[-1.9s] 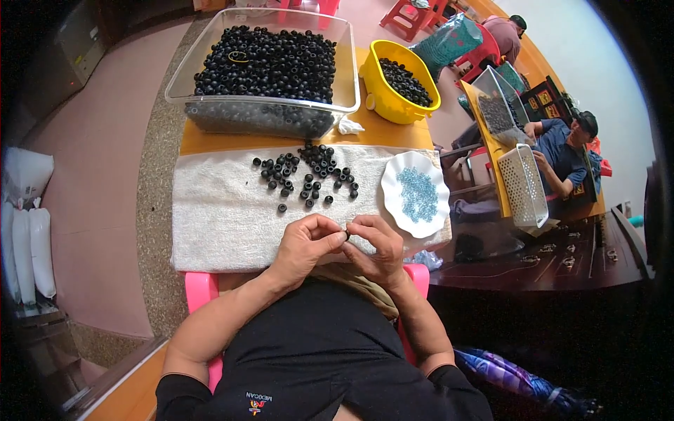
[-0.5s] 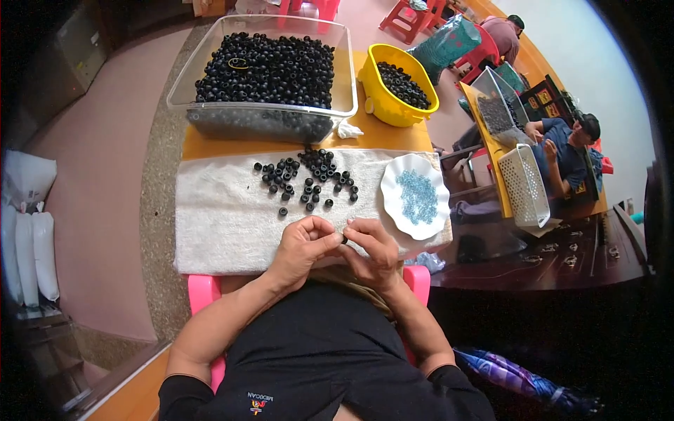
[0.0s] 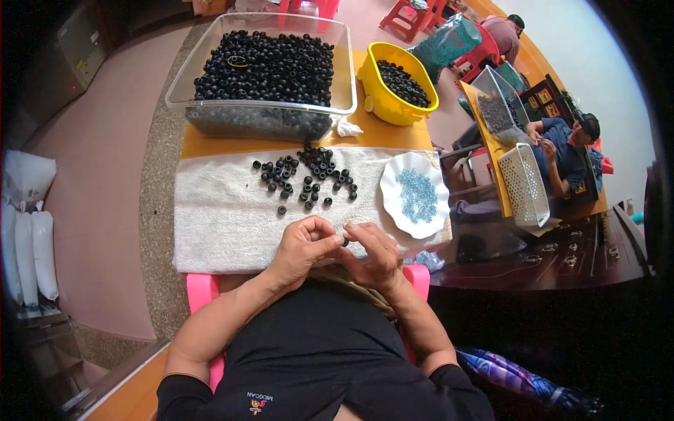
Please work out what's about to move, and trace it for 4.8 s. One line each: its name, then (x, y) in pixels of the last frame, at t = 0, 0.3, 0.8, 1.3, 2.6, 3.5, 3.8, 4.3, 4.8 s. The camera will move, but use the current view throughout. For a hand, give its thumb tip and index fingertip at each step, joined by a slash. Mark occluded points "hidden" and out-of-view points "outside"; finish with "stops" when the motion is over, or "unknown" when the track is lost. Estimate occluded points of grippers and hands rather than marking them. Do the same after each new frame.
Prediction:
left hand: (340, 237)/(335, 234) (339, 236)/(334, 233) (340, 235)/(336, 232) (334, 228)/(335, 228) (344, 237)/(343, 238) (332, 221)/(335, 221) (331, 228)/(331, 226) stops
right hand: (340, 247)/(349, 226) (337, 246)/(349, 228) (341, 245)/(349, 224) (349, 238)/(356, 224) (331, 197)/(324, 186) (343, 226)/(337, 212) (340, 239)/(341, 223) stops

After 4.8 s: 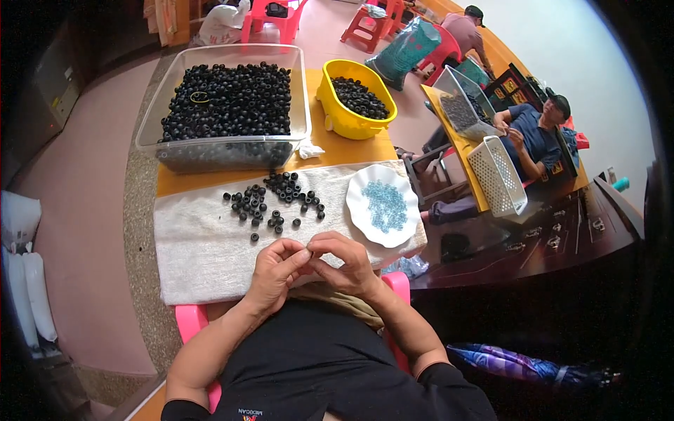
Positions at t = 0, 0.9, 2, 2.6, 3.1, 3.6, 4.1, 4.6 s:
right hand: (312, 263)/(312, 247) (313, 261)/(313, 251) (373, 211)/(371, 206) (373, 211)/(371, 205) (371, 211)/(370, 207) (371, 209)/(371, 209) (373, 206)/(370, 199) (328, 258)/(326, 253)

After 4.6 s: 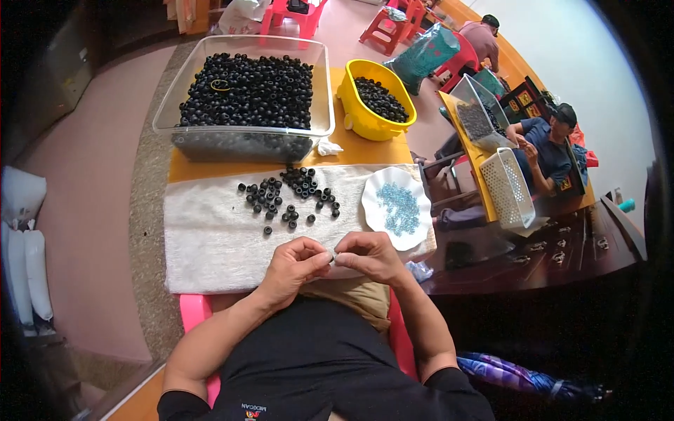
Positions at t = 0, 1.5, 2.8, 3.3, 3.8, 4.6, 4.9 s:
left hand: (325, 255)/(324, 253) (326, 255)/(324, 254) (338, 272)/(338, 269) (340, 275)/(338, 272) (340, 273)/(336, 272) stops
right hand: (340, 256)/(338, 251) (335, 261)/(333, 259) (293, 219)/(289, 209) (283, 213)/(280, 208) (281, 214)/(282, 210) (294, 213)/(286, 204) (298, 217)/(286, 205)

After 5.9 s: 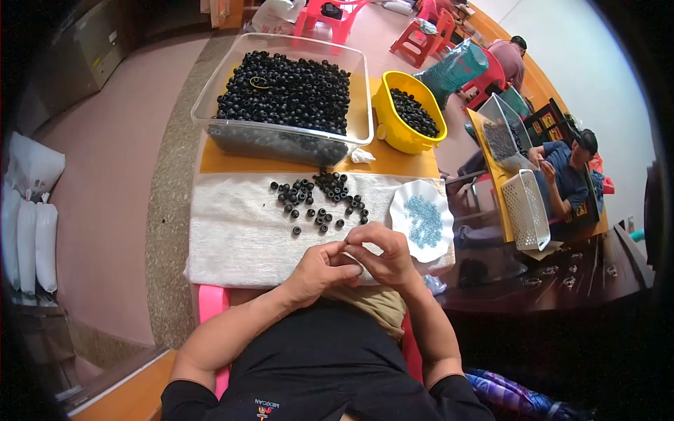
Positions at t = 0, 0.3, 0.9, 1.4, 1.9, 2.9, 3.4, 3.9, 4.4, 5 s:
left hand: (358, 267)/(363, 253) (358, 270)/(365, 255) (357, 272)/(363, 251) (356, 268)/(360, 246) (356, 268)/(359, 247) (350, 257)/(352, 253) (353, 263)/(353, 256) (353, 264)/(350, 257) (350, 257)/(348, 253) (352, 257)/(346, 252)
right hand: (352, 247)/(353, 240) (352, 247)/(355, 242) (357, 249)/(354, 244) (360, 247)/(362, 240) (362, 250)/(361, 243) (364, 262)/(363, 258) (362, 263)/(359, 258) (360, 263)/(355, 255) (357, 267)/(359, 248) (355, 263)/(359, 248)

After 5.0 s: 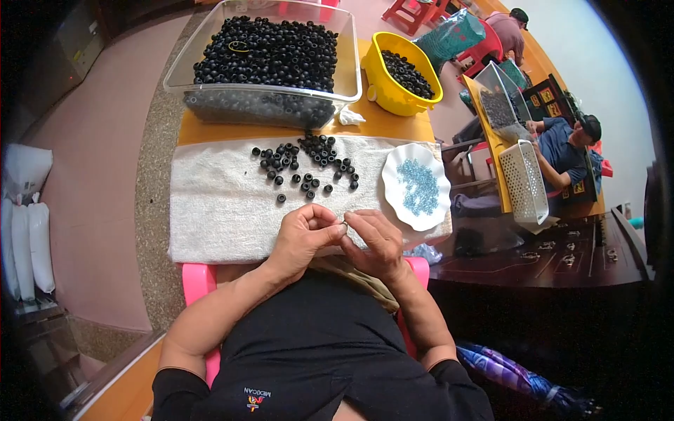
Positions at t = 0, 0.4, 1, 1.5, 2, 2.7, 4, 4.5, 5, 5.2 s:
black plastic ring cap: hidden hidden hidden hidden hidden hidden (329, 189) (346, 223) stops
right hand: (345, 232)/(349, 216) (344, 235)/(343, 217) (350, 227)/(367, 201) (356, 228)/(369, 207) (359, 223)/(371, 205) (429, 83)/(436, 75) (335, 195)/(337, 183) (341, 230)/(339, 216) (347, 235)/(344, 220) (346, 236)/(343, 220)

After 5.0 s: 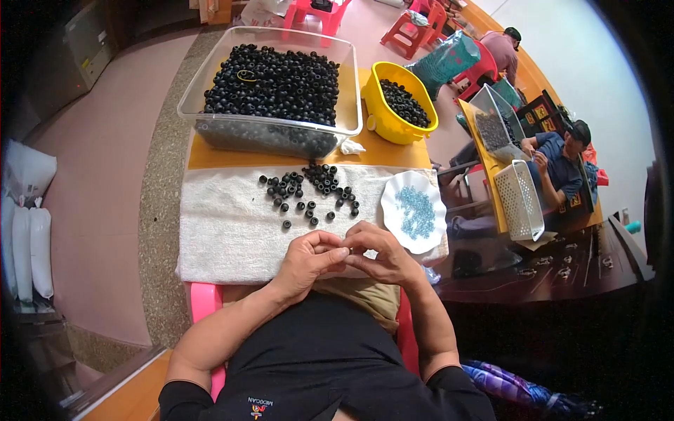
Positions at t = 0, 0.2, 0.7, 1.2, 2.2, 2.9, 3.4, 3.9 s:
right hand: (348, 258)/(346, 245) (347, 259)/(344, 245) (349, 258)/(345, 241) (400, 214)/(400, 206) (403, 213)/(396, 205) (356, 243)/(353, 241) (352, 240)/(347, 243) (351, 242)/(345, 246)

